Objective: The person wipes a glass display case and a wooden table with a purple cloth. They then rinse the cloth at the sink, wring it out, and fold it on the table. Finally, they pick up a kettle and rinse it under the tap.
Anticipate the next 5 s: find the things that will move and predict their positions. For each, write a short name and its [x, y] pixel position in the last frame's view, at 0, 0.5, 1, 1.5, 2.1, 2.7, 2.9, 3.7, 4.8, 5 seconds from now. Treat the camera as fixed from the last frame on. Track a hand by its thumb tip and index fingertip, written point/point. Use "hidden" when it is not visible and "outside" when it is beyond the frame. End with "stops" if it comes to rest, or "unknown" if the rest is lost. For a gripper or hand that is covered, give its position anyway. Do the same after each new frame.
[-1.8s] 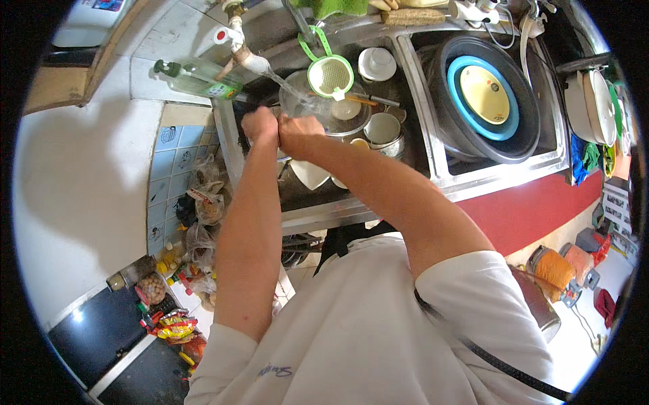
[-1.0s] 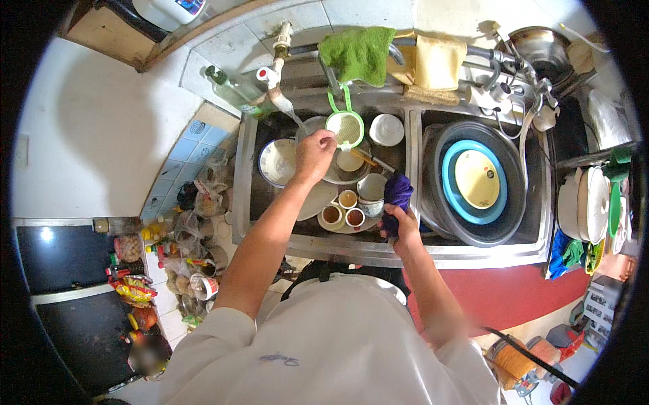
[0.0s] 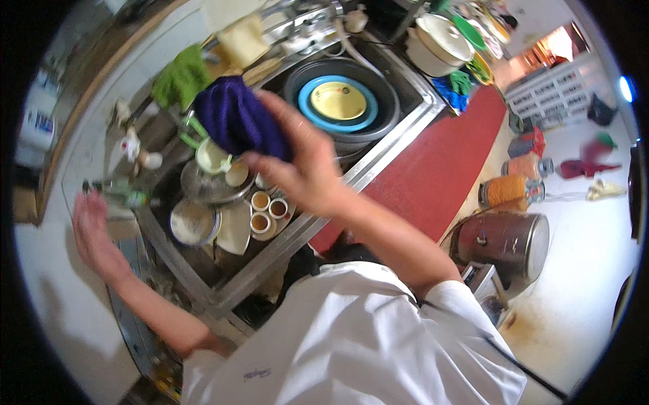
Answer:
purple cloth: [243, 124] [330, 214] [449, 194] [507, 185] [522, 177] [524, 158] [531, 146] [529, 102] [533, 75] [533, 71]
purple cloth: [228, 108] [331, 196] [455, 186] [520, 201] [529, 188] [534, 170] [542, 160] [534, 118] [534, 84] [537, 84]
left hand: [107, 200]/[101, 184] [318, 199]/[328, 196] [452, 184]/[449, 180] [503, 177]/[499, 179] [516, 173]/[516, 170] [515, 147]/[513, 143] [520, 127]/[520, 127] [525, 84]/[523, 84] [536, 65]/[534, 66] [535, 62]/[534, 64]
right hand: [253, 166]/[265, 107] [333, 240]/[341, 191] [454, 204]/[455, 192] [518, 204]/[516, 204] [528, 192]/[525, 190] [535, 173]/[532, 174] [542, 161]/[539, 161] [536, 120]/[532, 120] [536, 86]/[534, 86] [538, 86]/[537, 86]

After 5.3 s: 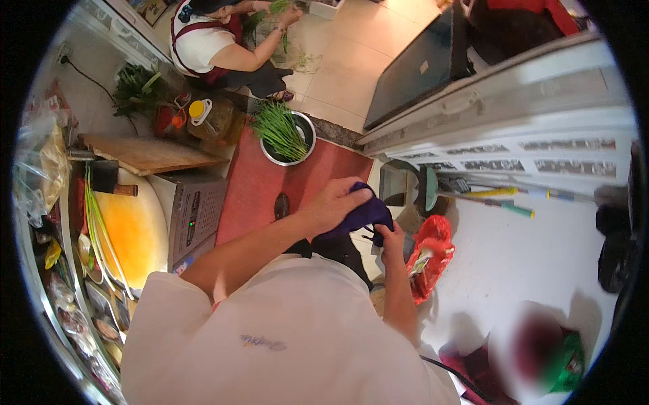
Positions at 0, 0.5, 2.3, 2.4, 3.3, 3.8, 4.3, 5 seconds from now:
purple cloth: [360, 213] [397, 114] outside outside outside outside outside outside
purple cloth: [379, 215] [405, 98] [399, 2] [402, 1] outside outside stops
left hand: [367, 189]/[369, 195] [400, 84]/[401, 94] outside outside outside outside outside outside
right hand: [378, 225]/[379, 221] [406, 120]/[404, 108] [399, 2]/[404, 7] [401, 1]/[405, 4] outside outside outside outside

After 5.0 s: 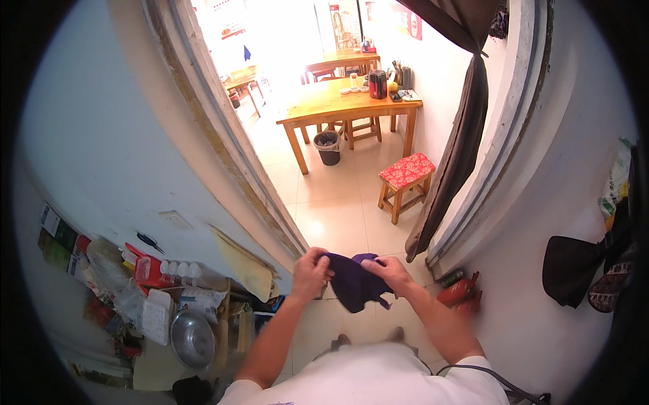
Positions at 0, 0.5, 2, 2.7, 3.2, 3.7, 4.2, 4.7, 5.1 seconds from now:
purple cloth: [353, 281] [357, 263] [371, 267] [369, 230] [381, 214] [360, 247] [339, 271] [364, 266] [368, 283]
purple cloth: [367, 259] [397, 249] [409, 242] hidden hidden [414, 195] [386, 214] [354, 234] [382, 259]
left hand: [326, 258]/[330, 256] [302, 237]/[302, 237] [321, 265]/[325, 262] [322, 233]/[320, 228] [342, 202]/[335, 198] [371, 215]/[371, 204] [344, 243]/[336, 232] [347, 265]/[346, 262] [347, 289]/[347, 285]
right hand: [367, 265]/[364, 270] [411, 266]/[406, 264] [415, 248]/[415, 251] [413, 203]/[417, 211] [430, 174]/[429, 188] [412, 212]/[416, 208] [340, 254]/[340, 254] [366, 244]/[363, 244] [389, 277]/[388, 272]

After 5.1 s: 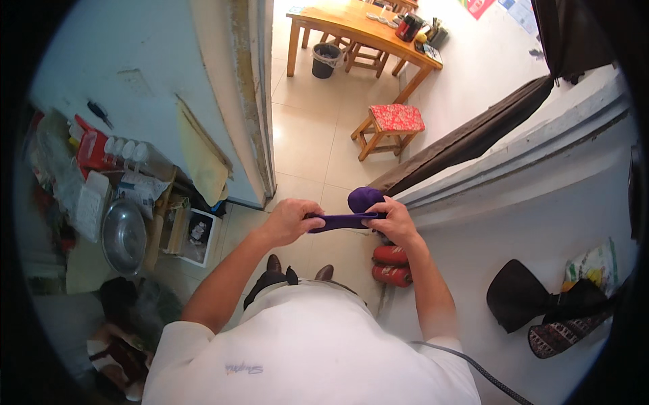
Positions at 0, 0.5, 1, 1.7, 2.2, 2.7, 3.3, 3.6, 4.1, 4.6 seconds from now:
purple cloth: [343, 221] [321, 240] [344, 157] [358, 38] outside [326, 19] stops
purple cloth: [365, 199] [341, 222] [361, 149] [375, 31] outside [337, 22] [343, 10] [341, 11] [357, 12] [363, 16]
left hand: [319, 222]/[319, 216] [299, 232]/[298, 233] [329, 145]/[327, 146] [347, 26]/[346, 28] outside [314, 21]/[314, 20] [318, 9]/[317, 10] [316, 15]/[314, 15] [324, 13]/[325, 11] [327, 14]/[326, 15]
right hand: [365, 223]/[365, 216] [344, 238]/[341, 234] [365, 156]/[361, 154] [376, 35]/[376, 35] outside [337, 26]/[336, 25] [339, 13]/[340, 13] [337, 15]/[339, 14] [353, 13]/[354, 13] [360, 16]/[361, 16]

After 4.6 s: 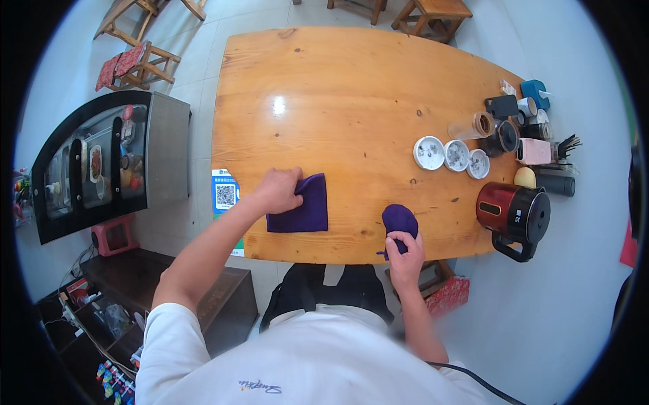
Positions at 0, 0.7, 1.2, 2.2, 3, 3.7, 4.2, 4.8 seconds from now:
purple cloth: [300, 206] [292, 145] stops
purple cloth: [400, 224] [389, 215] [348, 214] [338, 215] [380, 226] [337, 258] [353, 262] [348, 229]
left hand: [297, 195]/[297, 185] [280, 128]/[283, 115] [334, 192]/[349, 186] [351, 214]/[354, 204] [359, 237]/[363, 213] [319, 265]/[311, 251] [304, 265]/[307, 257] [297, 232]/[295, 222]
right hand: [391, 240]/[393, 238] [387, 234]/[389, 216] [370, 243]/[379, 202] [358, 243]/[358, 224] [405, 219]/[411, 197] [398, 264]/[393, 240] [403, 250]/[396, 237] [393, 227]/[396, 215]

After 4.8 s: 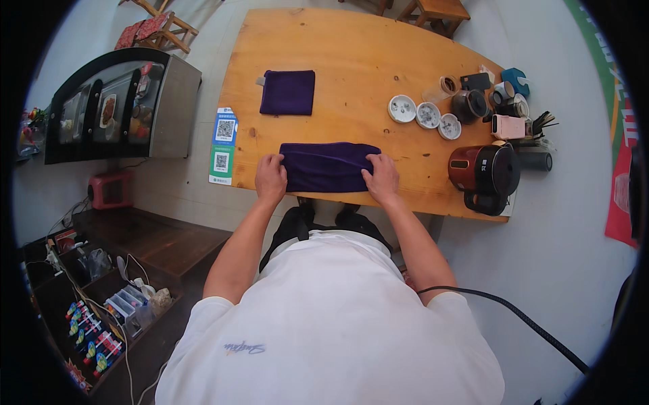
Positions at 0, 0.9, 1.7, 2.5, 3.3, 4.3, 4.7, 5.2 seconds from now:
purple cloth: [327, 167] [332, 167] [328, 166] [327, 166] [314, 160] [328, 159] [323, 159] [317, 158]
left hand: [282, 166]/[281, 157] [286, 147]/[285, 144] [283, 156]/[281, 151] [268, 171]/[270, 165] [264, 153]/[256, 149] [291, 145]/[285, 148] [279, 139]/[274, 145] [273, 146]/[267, 147]
right hand: [367, 170]/[370, 160] [378, 146]/[380, 145] [368, 165]/[372, 159] [382, 176]/[388, 169] [353, 139]/[355, 135] [293, 165]/[292, 163] [282, 170]/[284, 163] [274, 176]/[270, 160]

